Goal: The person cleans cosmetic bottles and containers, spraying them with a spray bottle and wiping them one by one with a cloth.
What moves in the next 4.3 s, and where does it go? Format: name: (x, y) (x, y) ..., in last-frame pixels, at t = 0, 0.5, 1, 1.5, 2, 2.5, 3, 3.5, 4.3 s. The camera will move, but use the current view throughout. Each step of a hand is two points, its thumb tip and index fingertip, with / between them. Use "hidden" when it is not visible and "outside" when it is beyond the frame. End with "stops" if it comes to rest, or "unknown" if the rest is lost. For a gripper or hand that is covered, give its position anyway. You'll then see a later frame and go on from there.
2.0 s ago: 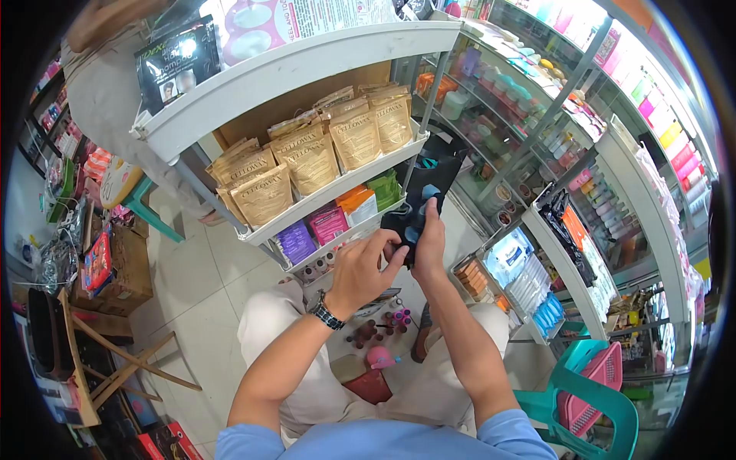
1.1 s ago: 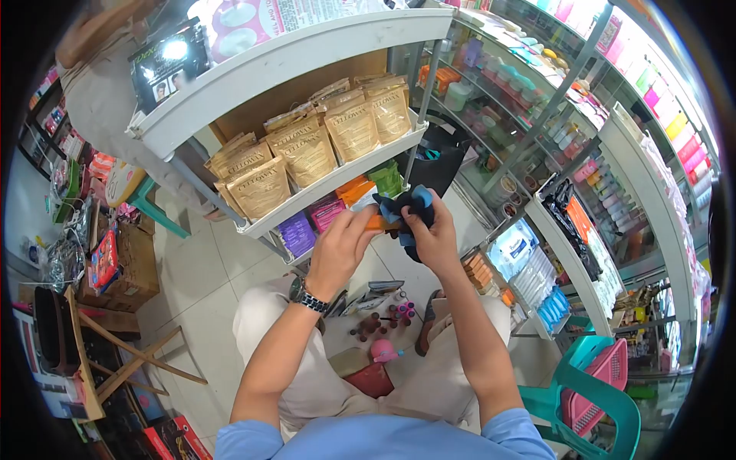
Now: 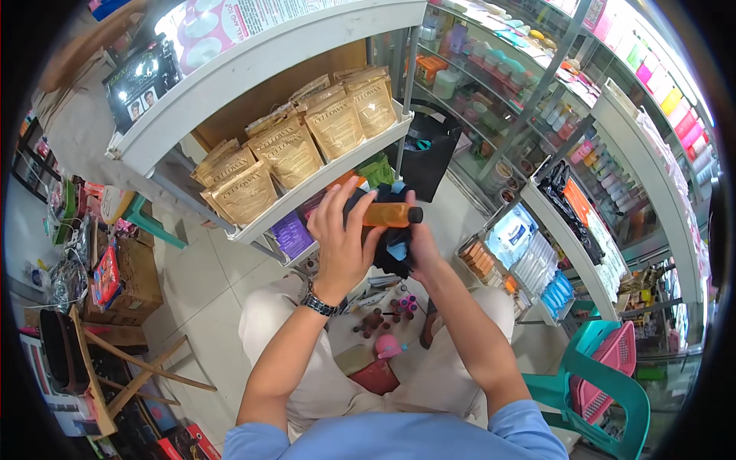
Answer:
dark navy and blue cloth: (389, 239) (438, 193) (454, 187) (455, 186) (447, 163) (425, 142) (428, 149) (418, 150) (457, 194)
small orange bottle with black cap: (391, 215) (385, 239) (423, 281) (416, 286) (411, 290) stops
left hand: (379, 222)/(373, 195) (398, 252)/(401, 227) (430, 285)/(432, 279) (423, 283)/(422, 281) (336, 242)/(329, 244) (320, 239)/(317, 241) (310, 239)/(310, 240) (303, 243)/(306, 243) (343, 262)/(340, 253)
right hand: (408, 189)/(384, 201) (444, 171)/(435, 176) (454, 175)/(455, 177) (448, 185)/(452, 184) (445, 154)/(449, 153) (421, 151)/(425, 146) (426, 158)/(433, 156) (418, 162)/(426, 160) (450, 189)/(456, 189)

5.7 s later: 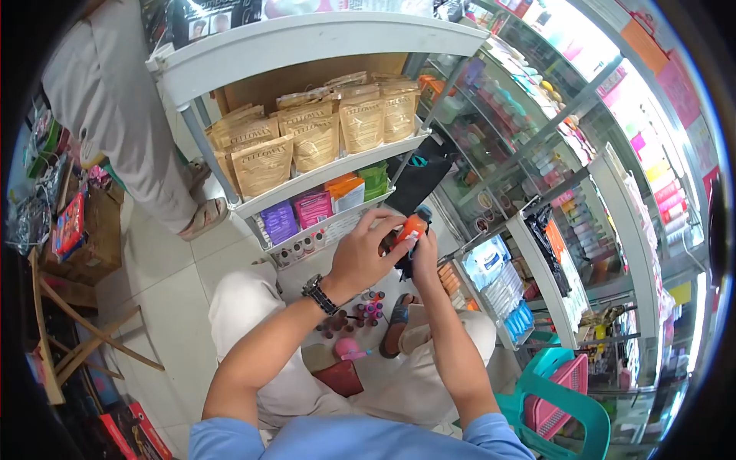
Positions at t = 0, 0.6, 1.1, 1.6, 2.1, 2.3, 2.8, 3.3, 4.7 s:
dark navy and blue cloth: (408, 247) (408, 219) (417, 216) (408, 211) (411, 275) (419, 274) (402, 183) (437, 199) (441, 196)
small orange bottle with red and white label: (412, 229) (384, 235) (390, 215) (390, 225) (376, 219) (370, 217) (355, 211) (398, 211) (413, 196)
left hand: (405, 240)/(399, 217) (396, 243)/(392, 227) (392, 222)/(386, 214) (393, 233)/(389, 217) (388, 268)/(393, 257) (396, 277)/(402, 268) (366, 223)/(359, 201) (400, 231)/(397, 201) (408, 200)/(407, 202)
right hand: (422, 217)/(403, 221) (405, 221)/(410, 210) (410, 216)/(416, 201) (412, 212)/(399, 186) (431, 260)/(417, 253) (435, 255)/(410, 247) (398, 187)/(409, 171) (425, 202)/(427, 188) (456, 185)/(434, 176)

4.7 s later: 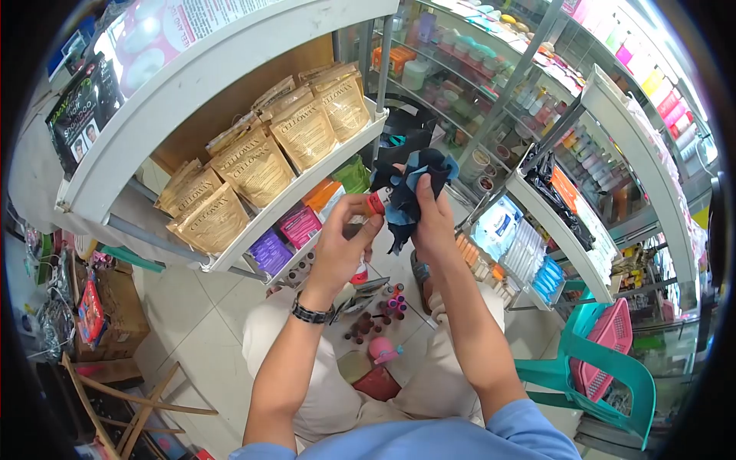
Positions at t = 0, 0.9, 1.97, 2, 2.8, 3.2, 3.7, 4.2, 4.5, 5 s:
dark navy and blue cloth: (412, 190) (387, 210) (390, 206) (391, 206) (475, 167) (503, 159) (495, 154) (441, 174) (395, 205) (394, 194)
small orange bottle with red and white label: (377, 201) (356, 233) (363, 205) (365, 205) (397, 247) (405, 268) (403, 275) stops
small orange bottle with red and white label: (360, 273) hidden hidden hidden hidden hidden (412, 257) (413, 218) (370, 187) (362, 189)
left hand: (372, 208)/(376, 208) (358, 239)/(359, 214) (357, 234)/(359, 216) (362, 235)/(364, 219) (414, 253)/(415, 240) (409, 268)/(410, 266) (410, 262)/(413, 258) (405, 212)/(398, 184) (363, 178)/(359, 159) (347, 195)/(350, 178)
right hand: (424, 174)/(398, 167) (372, 199)/(376, 193) (391, 185)/(380, 192) (391, 188)/(379, 194) (501, 157)/(479, 150) (527, 144)/(506, 136) (523, 139)/(501, 133) (468, 151)/(450, 157) (394, 189)/(377, 190) (387, 181)/(378, 183)

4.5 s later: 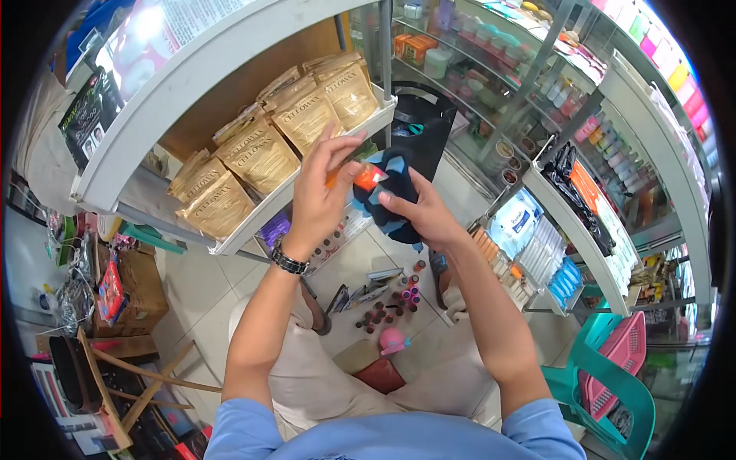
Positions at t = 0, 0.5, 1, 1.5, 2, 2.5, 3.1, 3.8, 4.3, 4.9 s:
dark navy and blue cloth: (393, 195) (394, 184) (373, 203) (385, 217) (408, 189) (422, 174) (418, 182) (424, 179) (414, 186) (408, 191)
small orange bottle with red and white label: (366, 176) (363, 178) (364, 198) (373, 217) (389, 206) (404, 197) (386, 199) (390, 182) (388, 177) (380, 208)
left hand: (360, 167)/(356, 148) (342, 184)/(345, 167) (355, 185)/(350, 174) (362, 199)/(361, 185) (337, 174)/(339, 183) (385, 205)/(386, 202) (386, 216)/(377, 185) (374, 190)/(379, 178) (380, 194)/(376, 170) (375, 205)/(383, 176)
right hand: (390, 179)/(377, 179) (385, 170)/(379, 172) (358, 202)/(364, 191) (382, 187)/(369, 208) (424, 158)/(405, 165) (440, 153)/(418, 154) (418, 170)/(419, 169) (409, 171)/(419, 152) (420, 154)/(409, 150) (396, 169)/(388, 176)

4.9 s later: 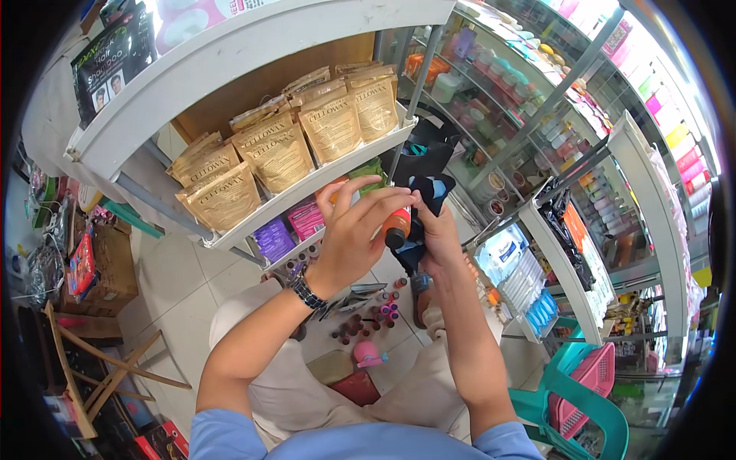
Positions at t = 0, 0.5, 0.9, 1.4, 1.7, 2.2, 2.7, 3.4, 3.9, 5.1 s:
dark navy and blue cloth: (423, 213) (424, 222) (494, 197) (520, 187) (528, 183) (518, 179) (515, 186) (486, 203) (444, 217) (430, 239)
small orange bottle with red and white label: (397, 225) (395, 213) (407, 241) (394, 268) (395, 277) stops
pink spray bottle: (368, 354) (368, 354) (368, 354) (368, 354) (368, 354) (368, 354) (377, 364) (383, 341) (389, 345) (381, 353)
left hand: (394, 222)/(410, 196) (409, 231)/(422, 200) (413, 248)/(417, 231) (401, 273)/(400, 267) (402, 280)/(400, 277) (399, 332)/(406, 328) (377, 369)/(387, 353) (399, 336)/(398, 318) (405, 345)/(405, 321) (389, 337)/(397, 331)
right hand: (418, 190)/(404, 195) (433, 190)/(412, 196) (514, 180)/(494, 181) (545, 173)/(530, 171) (555, 167)/(543, 162) (547, 173)/(530, 161) (537, 176)/(522, 165) (511, 193)/(493, 188) (475, 198)/(453, 201) (451, 209)/(427, 224)

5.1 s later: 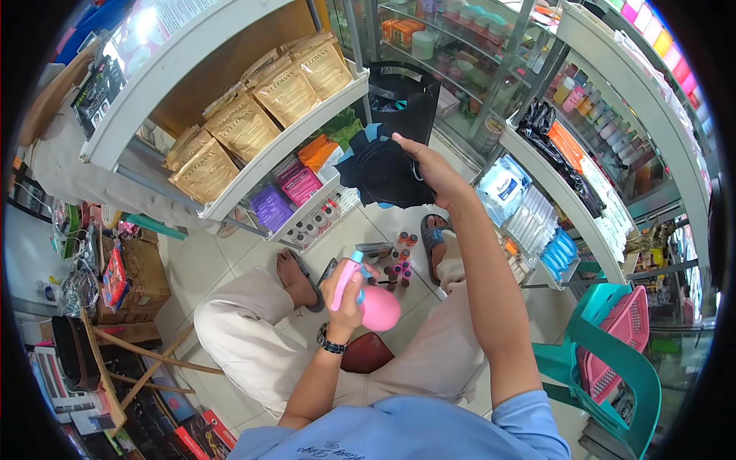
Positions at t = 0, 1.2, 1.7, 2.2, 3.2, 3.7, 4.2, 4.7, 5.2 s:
dark navy and blue cloth: (385, 170) (392, 185) (317, 279) (289, 409) (357, 441) (435, 115) (451, 127) (419, 121) (399, 112)
pink spray bottle: (370, 301) (394, 322) (395, 319) (396, 314) (389, 312) (392, 306) stops
left hand: (358, 274)/(371, 270) (401, 309)/(399, 301) (366, 365)/(370, 355) outside (428, 357)/(427, 341) (391, 311)/(394, 297) (340, 252)/(343, 249) (345, 206)/(338, 193) (340, 186)/(332, 176)
right hand: (398, 136)/(380, 157) (390, 194)/(397, 182) (379, 299)/(378, 271) (393, 378)/(402, 353) (375, 372)/(387, 347) (476, 112)/(438, 108) (475, 117)/(444, 105) (450, 105)/(425, 105) (432, 95)/(403, 97)

